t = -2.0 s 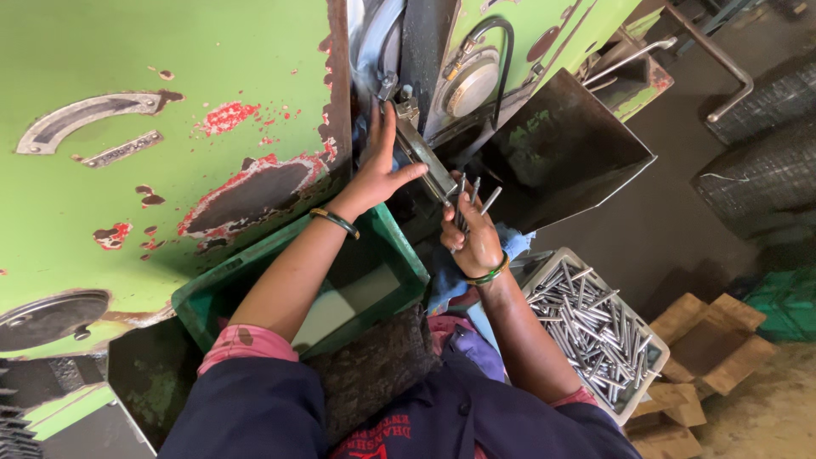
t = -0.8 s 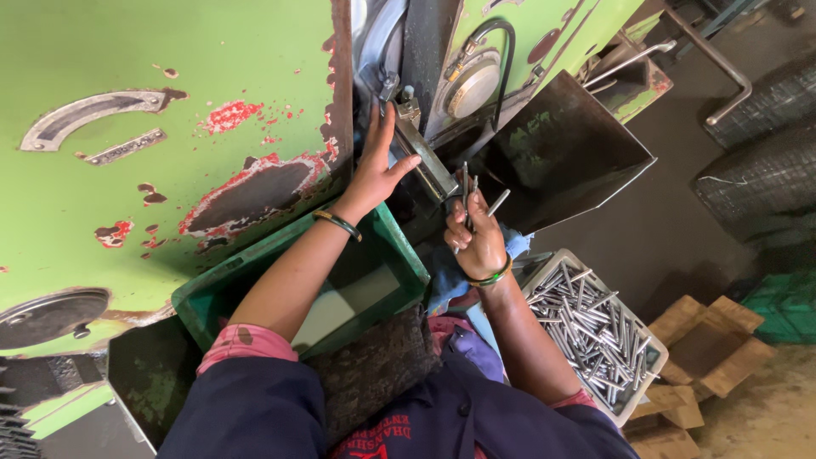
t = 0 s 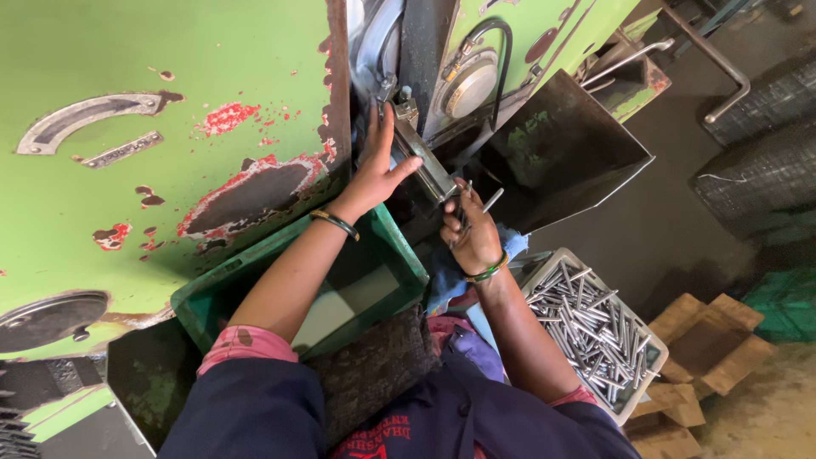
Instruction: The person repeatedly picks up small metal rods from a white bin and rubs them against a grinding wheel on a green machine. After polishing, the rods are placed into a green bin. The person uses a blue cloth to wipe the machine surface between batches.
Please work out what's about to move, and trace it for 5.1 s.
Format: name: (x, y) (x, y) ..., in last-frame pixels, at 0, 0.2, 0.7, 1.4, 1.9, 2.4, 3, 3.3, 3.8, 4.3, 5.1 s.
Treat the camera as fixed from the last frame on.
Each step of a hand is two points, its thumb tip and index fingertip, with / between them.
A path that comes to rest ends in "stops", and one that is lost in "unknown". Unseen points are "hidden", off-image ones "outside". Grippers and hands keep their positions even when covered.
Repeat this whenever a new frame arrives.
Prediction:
small bunch of metal rods: (469, 212) (477, 209) (476, 180) (473, 201) (462, 206) (476, 209) (475, 206) (462, 210) (471, 215) (461, 216) (450, 214)
left hand: (419, 161)/(385, 104) (421, 160)/(383, 101) (424, 171)/(387, 103) (408, 150)/(383, 102) (430, 184)/(383, 102) (428, 191)/(379, 107) (414, 160)/(384, 104) (424, 174)/(383, 103) (419, 165)/(385, 104) (430, 192)/(382, 105) (411, 157)/(385, 105)
right hand: (469, 194)/(457, 184) (469, 193)/(472, 182) (467, 165)/(463, 158) (480, 192)/(463, 172) (461, 192)/(439, 181) (478, 195)/(471, 180) (484, 190)/(463, 175) (464, 198)/(449, 170) (468, 191)/(461, 176) (472, 193)/(470, 173) (465, 194)/(457, 202)

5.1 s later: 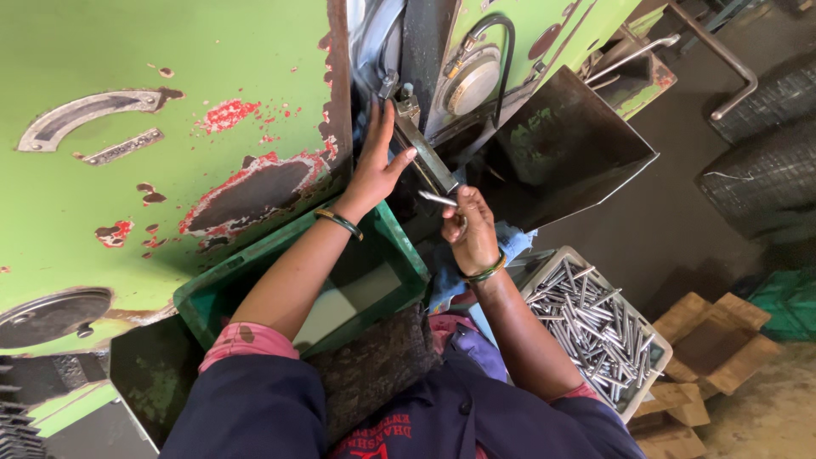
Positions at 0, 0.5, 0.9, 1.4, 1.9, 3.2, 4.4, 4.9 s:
left hand: (414, 153)/(388, 101) (425, 166)/(387, 101) (432, 192)/(381, 102) (422, 165)/(386, 97) (412, 150)/(387, 97) (503, 226)/(520, 199) (508, 314)/(530, 311) (511, 315)/(532, 311)
right hand: (469, 190)/(460, 199) (472, 187)/(455, 203) (474, 187)/(461, 205) (471, 186)/(458, 204) (472, 185)/(459, 205) (581, 301)/(570, 303) (556, 333)/(579, 310) (586, 330)/(586, 321)

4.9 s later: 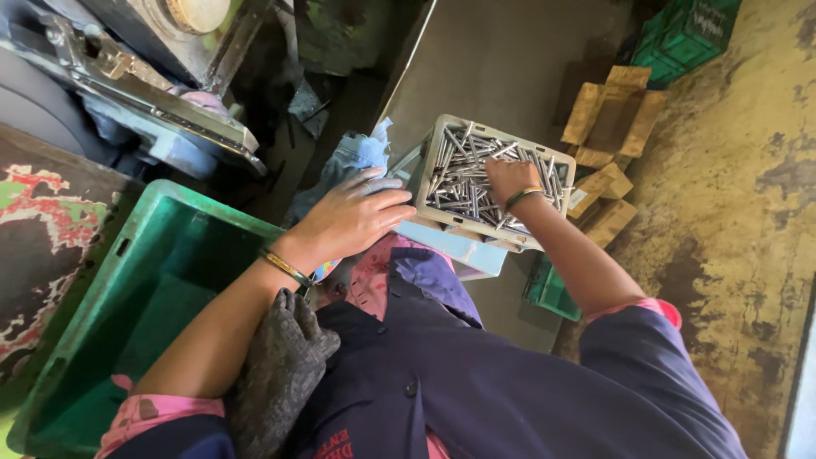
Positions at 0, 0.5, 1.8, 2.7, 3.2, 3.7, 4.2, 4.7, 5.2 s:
large bunch of metal rods: (513, 170) (500, 164) (276, 41) (294, 113) (293, 124) (294, 124) (314, 109) (304, 109) (292, 121)
left hand: (394, 228)/(411, 211) (398, 227)/(411, 212) (163, 68)/(79, 35) (189, 81)/(93, 44) (190, 90)/(102, 43) (210, 95)/(100, 44) (228, 110)/(97, 45) (198, 89)/(101, 44) (241, 119)/(92, 48)
right hand: (500, 180)/(497, 172) (485, 168)/(492, 166) (251, 19)/(244, 22) (279, 111)/(265, 91) (279, 117)/(276, 117) (283, 115)/(278, 114) (298, 94)/(297, 89) (292, 90)/(285, 101) (277, 106)/(270, 118)

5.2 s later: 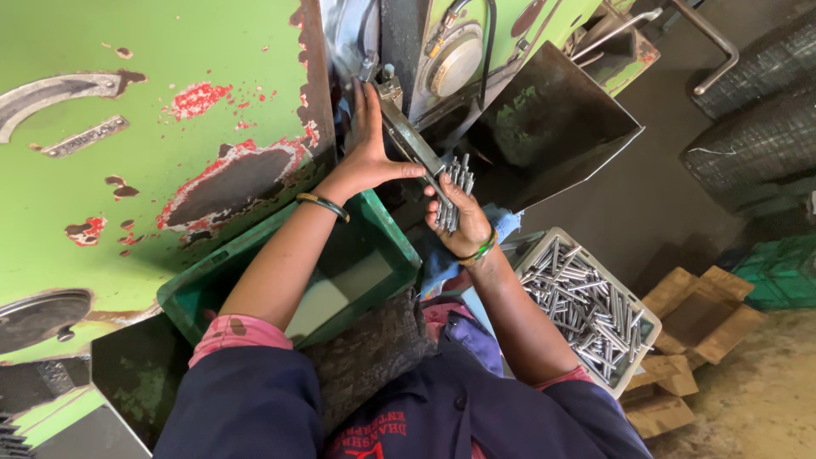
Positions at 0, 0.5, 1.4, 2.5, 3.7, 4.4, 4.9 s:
left hand: (420, 173)/(364, 83) (418, 167)/(367, 87) (399, 134)/(370, 84) (419, 164)/(370, 83) (411, 152)/(370, 83) (421, 172)/(369, 87) (405, 141)/(373, 83)
right hand: (450, 179)/(439, 183) (453, 178)/(445, 178) (451, 181)/(448, 182) (462, 176)/(460, 168) (451, 187)/(447, 186) (454, 177)/(448, 184) (452, 185)/(451, 177)

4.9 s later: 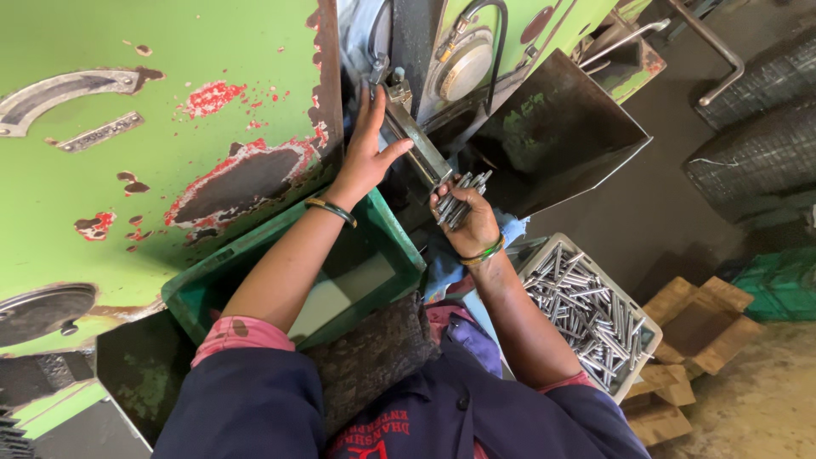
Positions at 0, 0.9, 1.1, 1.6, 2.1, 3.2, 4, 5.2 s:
left hand: (410, 143)/(378, 84) (426, 172)/(376, 85) (410, 144)/(378, 87) (424, 168)/(375, 85) (406, 137)/(376, 84) (426, 177)/(374, 86) (406, 137)/(376, 84) (423, 168)/(376, 86)
right hand: (455, 188)/(454, 179) (457, 182)/(449, 189) (460, 178)/(455, 184) (462, 182)/(459, 175) (459, 184)/(456, 195) (473, 177)/(469, 175) (473, 190)/(458, 176) (468, 179)/(462, 172)

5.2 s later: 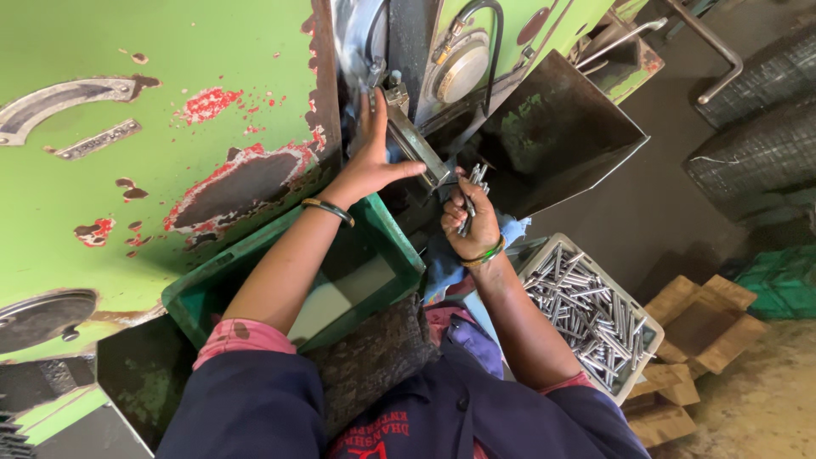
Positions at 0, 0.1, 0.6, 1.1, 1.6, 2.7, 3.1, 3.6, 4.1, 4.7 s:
left hand: (422, 169)/(374, 89) (417, 159)/(375, 88) (403, 142)/(374, 88) (420, 167)/(373, 89) (420, 161)/(374, 91) (405, 141)/(374, 89) (421, 169)/(374, 90) (420, 162)/(372, 90) (411, 152)/(374, 88) (417, 162)/(372, 90)
right hand: (467, 180)/(461, 173) (466, 182)/(461, 179) (463, 179)/(457, 200) (455, 183)/(443, 197) (470, 180)/(464, 172) (456, 190)/(448, 190) (461, 181)/(447, 190) (455, 182)/(451, 187) (458, 181)/(453, 192) (453, 189)/(446, 197)

